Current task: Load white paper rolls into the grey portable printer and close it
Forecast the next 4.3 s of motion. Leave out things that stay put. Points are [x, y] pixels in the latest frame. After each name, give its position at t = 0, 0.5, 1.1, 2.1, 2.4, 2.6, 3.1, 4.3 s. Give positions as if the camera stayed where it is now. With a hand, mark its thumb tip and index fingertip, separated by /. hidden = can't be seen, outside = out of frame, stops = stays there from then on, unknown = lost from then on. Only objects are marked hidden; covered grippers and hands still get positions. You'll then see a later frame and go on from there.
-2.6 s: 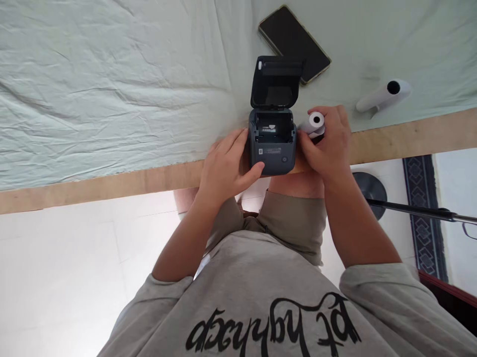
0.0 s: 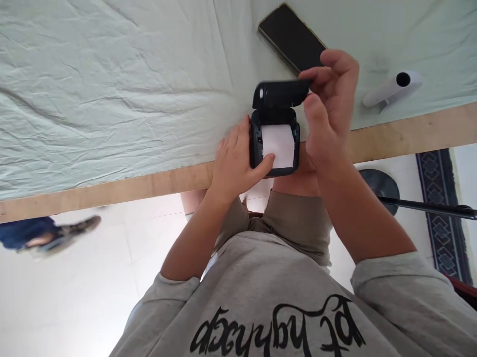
white paper roll with narrow core: [278, 142] [278, 153] [277, 154] [278, 153] [278, 153] [278, 152] [279, 149] [276, 135]
left hand: [273, 155]/[254, 116] [276, 152]/[267, 117] [273, 151]/[266, 121] [275, 174]/[254, 122] [276, 177]/[252, 129] [276, 179]/[251, 130] [275, 176]/[255, 130] [264, 158]/[250, 131]
right hand: [306, 103]/[310, 62] [273, 127]/[273, 110] [276, 132]/[267, 121] [296, 115]/[284, 109] [295, 115]/[287, 105] [295, 115]/[287, 105] [288, 125]/[287, 101] [271, 136]/[276, 123]

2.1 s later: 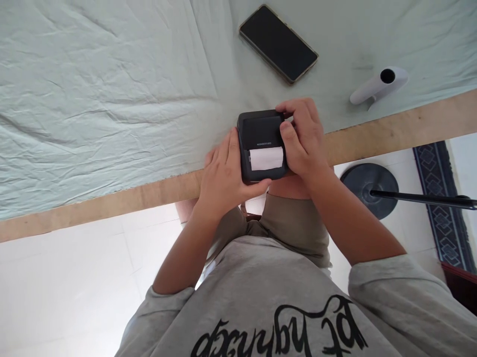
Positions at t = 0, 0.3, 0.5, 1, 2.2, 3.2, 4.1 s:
white paper roll with narrow core: [266, 159] [266, 159] [266, 158] [266, 155] [262, 142] [338, 101] [324, 101]
left hand: [267, 179]/[241, 128] [268, 182]/[239, 135] [268, 184]/[240, 136] [267, 181]/[243, 136] [250, 167]/[238, 137] [244, 164]/[239, 138] [245, 164]/[240, 138]
right hand: [280, 121]/[270, 113] [280, 120]/[273, 109] [280, 120]/[273, 109] [274, 131]/[272, 106] [259, 141]/[263, 128] [312, 107]/[324, 102] [354, 101]/[377, 63]

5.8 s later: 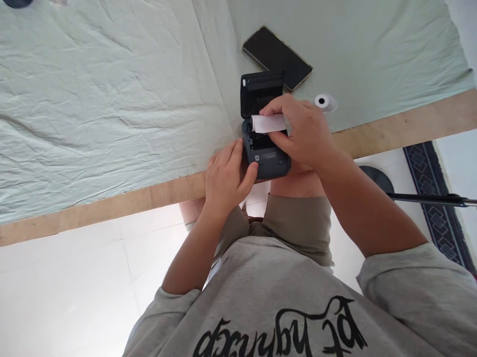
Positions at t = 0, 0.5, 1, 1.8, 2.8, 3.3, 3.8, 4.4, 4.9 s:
white paper roll with wide black core: [268, 123] [267, 141] [268, 144] [277, 152] [271, 153] [270, 156] [271, 158] [271, 156] [268, 142]
left hand: [257, 162]/[243, 140] [256, 161]/[245, 140] [249, 89]/[236, 66] [310, 102]/[298, 106] [257, 41]/[257, 76] [276, 184]/[246, 134] [272, 183]/[248, 134] [260, 162]/[247, 142] [258, 162]/[248, 146]
right hand: [272, 133]/[260, 121] [273, 158]/[269, 157] [275, 166]/[266, 157] [280, 164]/[268, 160] [284, 163]/[271, 162] [286, 130]/[280, 127] [287, 131]/[281, 127] [283, 144]/[286, 128] [284, 106]/[286, 101]

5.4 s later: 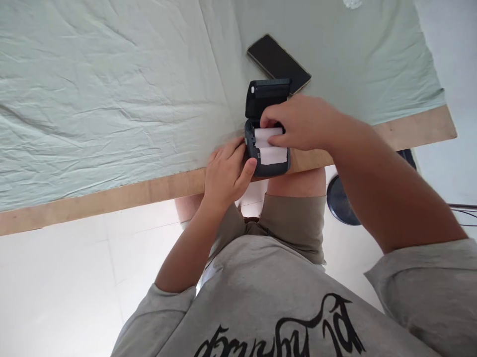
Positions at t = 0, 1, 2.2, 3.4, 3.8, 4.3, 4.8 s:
white paper roll with narrow core: [315, 111] [315, 111] [298, 121] [268, 140] [269, 141] [271, 143] [272, 152]
white paper roll with wide black core: [269, 139] [357, 107] stops
left hand: [257, 158]/[253, 145] [260, 162]/[251, 146] [261, 165]/[251, 145] [260, 164]/[248, 145] [260, 162]/[250, 144] [287, 94]/[280, 63] [294, 92]/[286, 96]
right hand: [272, 141]/[270, 132] [348, 120]/[373, 86] [291, 132]/[298, 106] [273, 163]/[266, 151] [274, 167]/[267, 157] stops

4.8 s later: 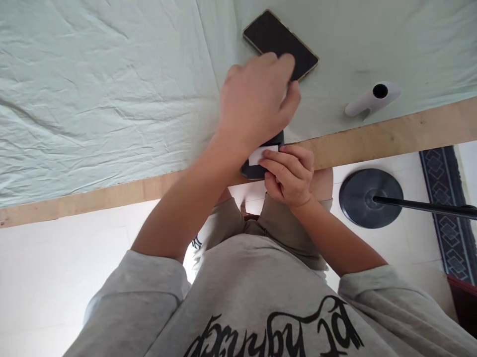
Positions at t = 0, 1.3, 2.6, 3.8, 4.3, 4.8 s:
white paper roll with narrow core: [263, 155] [260, 155] [263, 154] [264, 138] [333, 105] [311, 109]
left hand: [288, 83]/[282, 88] [236, 103]/[244, 98] [250, 162]/[236, 131] [246, 163]/[238, 135] stops
right hand: [268, 170]/[257, 164] [269, 173]/[256, 165] [279, 140]/[283, 115] [269, 136]/[258, 126] [321, 101]/[333, 93] [295, 123]/[313, 93]

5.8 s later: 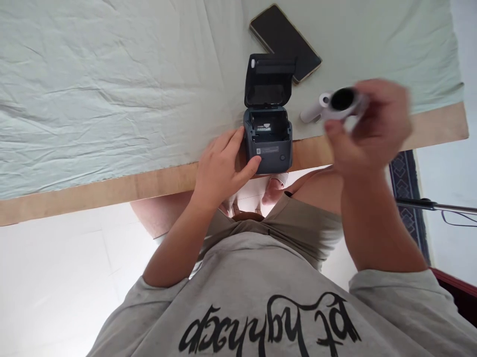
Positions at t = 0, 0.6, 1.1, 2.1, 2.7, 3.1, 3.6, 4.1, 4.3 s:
white paper roll with wide black core: [343, 107] [267, 121] [267, 137] [275, 138] [274, 150] [274, 148] [273, 150] stops
left hand: [257, 157]/[247, 129] [257, 157]/[244, 129] [258, 157]/[245, 130] [293, 46]/[278, 24] [292, 98]/[280, 107] [295, 100]/[275, 122] [287, 89]/[282, 106] [272, 171]/[249, 125] [269, 178]/[245, 129]
right hand: [322, 126]/[338, 100] [273, 127]/[269, 122] [272, 161]/[271, 160] [275, 161]/[268, 156] [274, 161]/[268, 158] [274, 160]/[267, 158] [274, 161]/[268, 159] [293, 138]/[289, 121] [290, 136]/[284, 118]

